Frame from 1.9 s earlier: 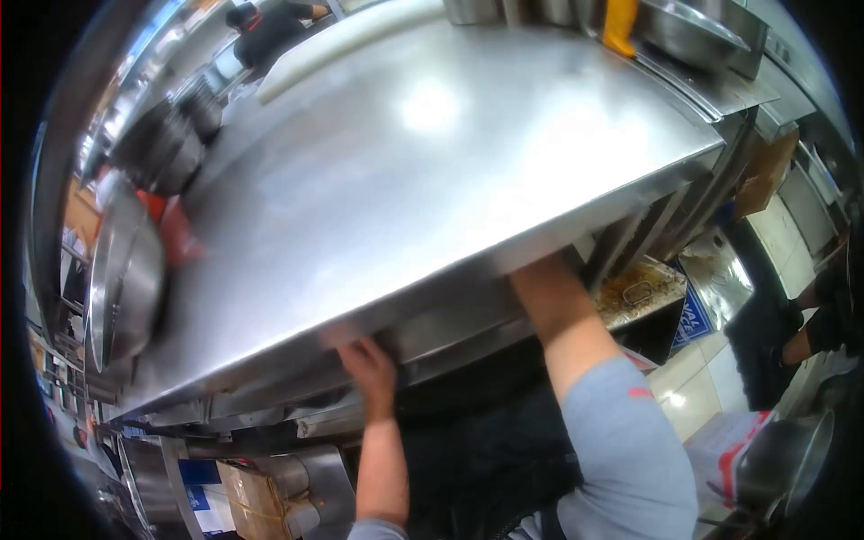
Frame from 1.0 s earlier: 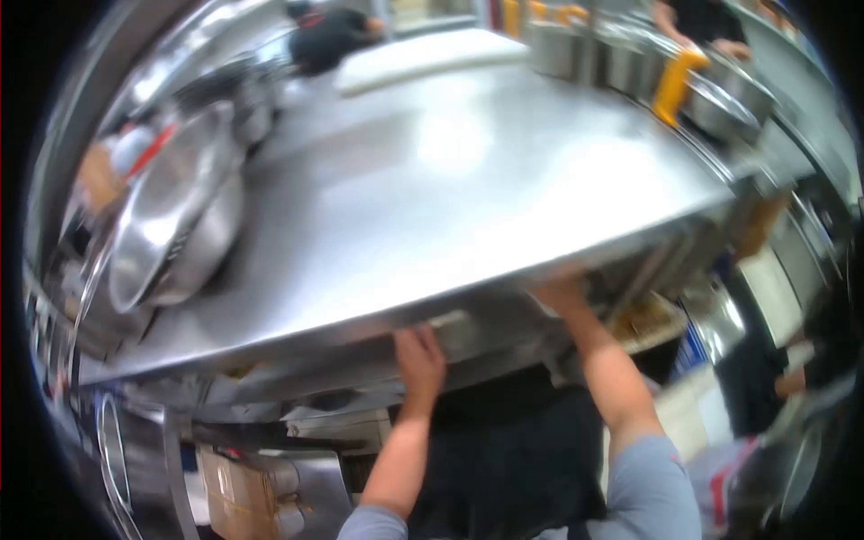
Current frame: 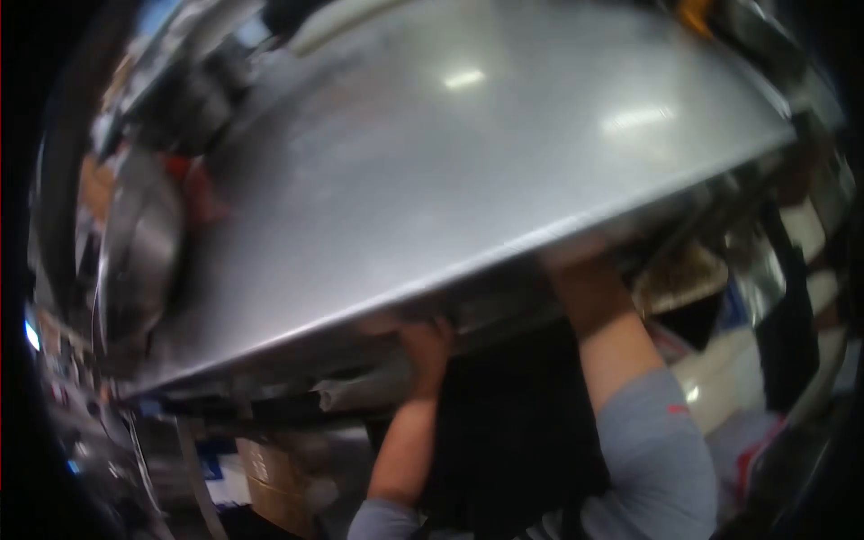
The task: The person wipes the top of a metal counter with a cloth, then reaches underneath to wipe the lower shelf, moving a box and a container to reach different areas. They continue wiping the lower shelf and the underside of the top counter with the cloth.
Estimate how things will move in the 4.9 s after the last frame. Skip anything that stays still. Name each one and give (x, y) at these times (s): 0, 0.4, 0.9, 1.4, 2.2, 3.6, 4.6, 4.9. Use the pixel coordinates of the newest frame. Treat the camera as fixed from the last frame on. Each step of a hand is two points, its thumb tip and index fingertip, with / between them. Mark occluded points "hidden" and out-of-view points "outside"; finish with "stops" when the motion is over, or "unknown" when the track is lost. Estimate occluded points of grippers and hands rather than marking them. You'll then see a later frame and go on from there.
white cloth: (548, 194) (541, 175) (535, 172) (556, 194) (592, 234) hidden (589, 202) (585, 249)
translucent plastic container: (440, 262) (435, 248) (438, 252) (437, 260) (429, 256) (447, 288) (429, 268) (413, 264)
left hand: (436, 299)/(417, 285) (426, 291)/(405, 278) (430, 290)/(407, 276) (426, 292)/(405, 277) (425, 292)/(405, 277) (426, 295)/(408, 282) (419, 297)/(400, 284) (404, 287)/(389, 273)
right hand: (518, 215)/(526, 181) (476, 144)/(491, 121) (474, 163)/(473, 145) (485, 154)/(492, 137) (575, 207)/(603, 179) (515, 142)/(533, 124) (552, 174)/(569, 150) (565, 255)/(589, 225)

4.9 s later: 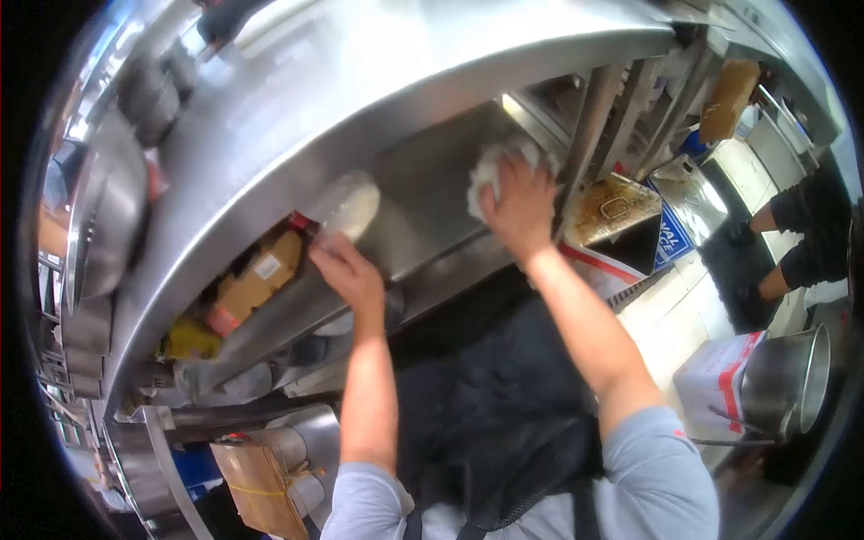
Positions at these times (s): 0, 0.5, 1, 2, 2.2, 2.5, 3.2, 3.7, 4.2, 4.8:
white cloth: (505, 178) (466, 221) (434, 213) (465, 180) (470, 175) (401, 176) (391, 223) stops
translucent plastic container: (346, 211) (486, 148) (465, 145) stops
brown cardboard box with red end and white label: (255, 282) (255, 282) (255, 282) (255, 282) (255, 282) (255, 282) (244, 277) (238, 285) (249, 274) (248, 272)
left hand: (339, 231)/(325, 223) (480, 159)/(463, 145) (295, 271)/(281, 272) (313, 287)/(298, 284) (300, 281)/(289, 281) (297, 282)/(283, 283) (271, 275)/(235, 287) (248, 263)/(210, 282) (246, 261)/(216, 277) (217, 325)/(211, 330)
right hand: (487, 187)/(506, 157) (446, 242)/(450, 203) (423, 229)/(418, 194) (372, 185)/(376, 164) (418, 153)/(420, 132) (379, 187)/(377, 165) (378, 237)/(373, 200) (377, 235)/(371, 202) (379, 235)/(372, 202) (380, 229)/(375, 195)

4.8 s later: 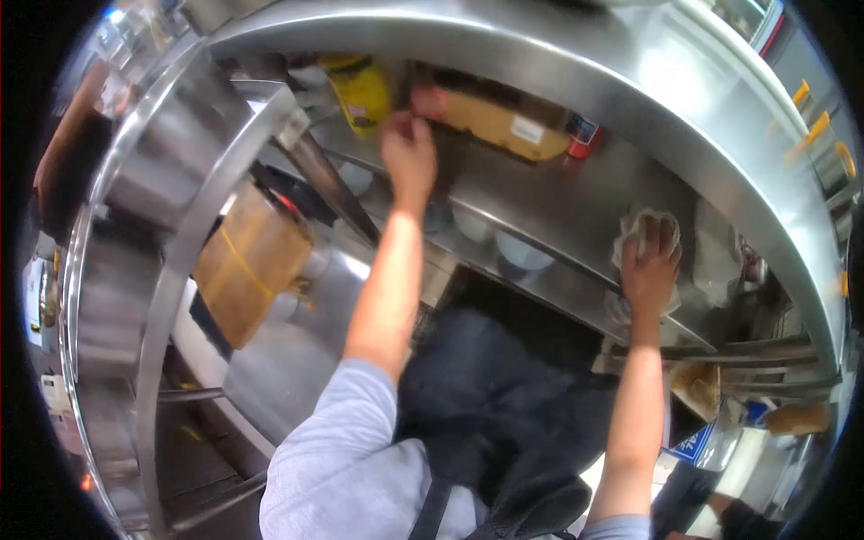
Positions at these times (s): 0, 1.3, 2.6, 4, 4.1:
white cloth: (648, 250) (389, 158) (358, 151) (466, 193) (524, 214)
left hand: (424, 120)/(411, 115) (361, 206)/(344, 202) stops
right hand: (633, 241)/(655, 218) (376, 183)/(363, 151) (355, 168)/(349, 146) (428, 212)/(438, 162) (487, 226)/(501, 178)

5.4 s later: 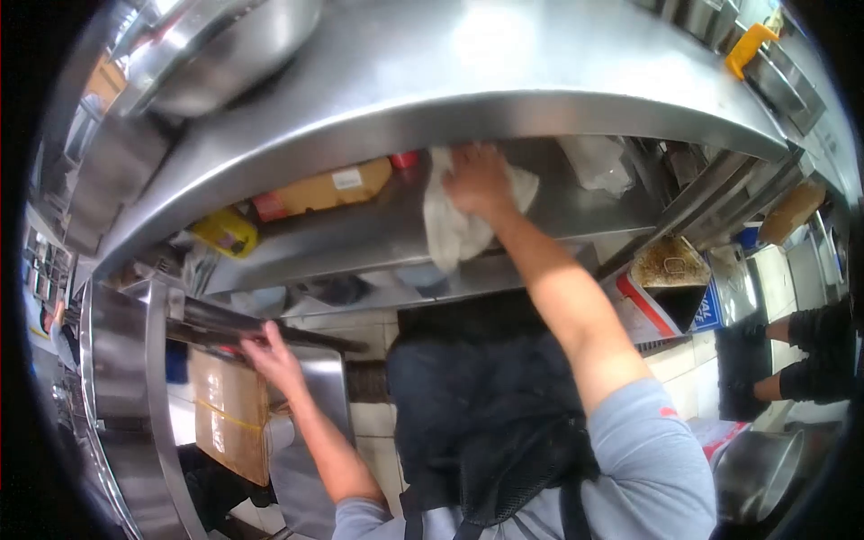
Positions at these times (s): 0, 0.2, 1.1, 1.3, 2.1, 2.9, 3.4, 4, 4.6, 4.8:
white cloth: (466, 202) (431, 222) (535, 234) (556, 233) (559, 232) (555, 231) (549, 231) (533, 236) (327, 265) (406, 252)
left hand: (266, 324)/(257, 328) (267, 323)/(258, 326) (381, 329)/(372, 322) (430, 296)/(407, 278) (511, 236)/(501, 215) (508, 230)/(503, 207) (512, 230)/(499, 211) (454, 319)/(443, 327) (463, 336)/(450, 323) (456, 334)/(445, 340)
right hand: (443, 178)/(452, 151) (410, 201)/(424, 167) (512, 242)/(514, 213) (536, 238)/(541, 212) (541, 236)/(551, 212) (539, 237)/(549, 211) (540, 234)/(549, 211) (526, 228)/(537, 208) (308, 278)/(299, 260) (384, 272)/(372, 249)

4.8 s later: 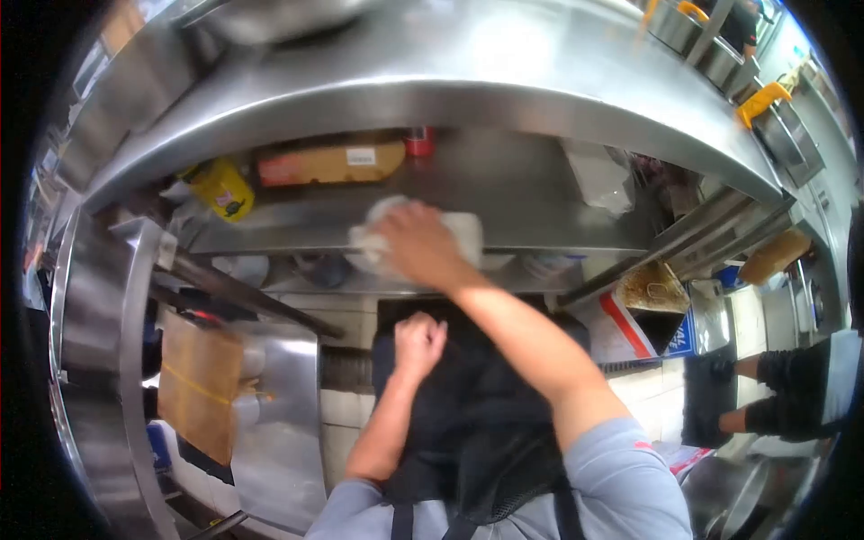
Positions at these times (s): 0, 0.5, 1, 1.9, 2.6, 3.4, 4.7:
white cloth: (412, 238) (485, 209) (456, 190) (541, 208) (580, 181) (554, 251) (279, 237)
translucent plastic container: (598, 175) (598, 175) (598, 175) (583, 151) (487, 149) (606, 182) (606, 182)
left hand: (444, 328)/(433, 333) (387, 187)/(376, 176) (385, 192)/(385, 177) (595, 168)/(585, 140) (478, 163)/(458, 137) (582, 207)/(583, 176) (419, 345)/(403, 328)
right hand: (386, 254)/(379, 229) (464, 188)/(464, 165) (452, 153)/(469, 128) (489, 203)/(509, 159) (582, 152)/(607, 143) (538, 269)/(541, 229) (268, 250)/(254, 229)

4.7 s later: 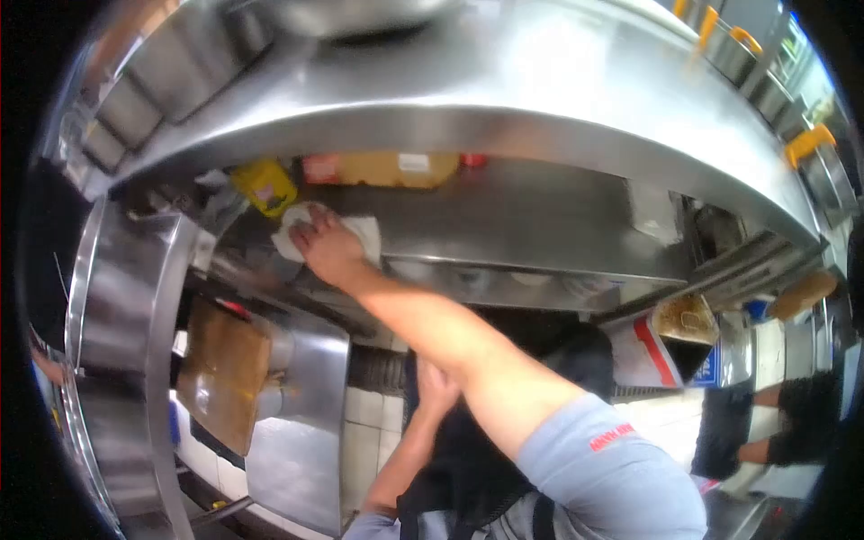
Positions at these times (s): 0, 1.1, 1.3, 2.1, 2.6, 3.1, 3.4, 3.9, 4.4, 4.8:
white cloth: (321, 238) (609, 260) (527, 251) (334, 234) (562, 259) (630, 267) (595, 247) (454, 237) (333, 241) (374, 251)
left hand: (457, 358)/(442, 340) (462, 349)/(460, 341) (457, 351)/(454, 343) (450, 354)/(443, 338) (462, 345)/(460, 340) (464, 348)/(463, 343) (464, 350)/(463, 343) (445, 352)/(443, 346) (433, 359)/(429, 354) (443, 352)/(442, 347)
right hand: (309, 250)/(295, 227) (593, 283)/(594, 240) (507, 270)/(508, 224) (320, 261)/(307, 227) (540, 279)/(543, 237) (616, 276)/(623, 243) (583, 231)/(593, 206) (425, 237)/(441, 201) (317, 255)/(303, 225) (375, 267)/(342, 253)

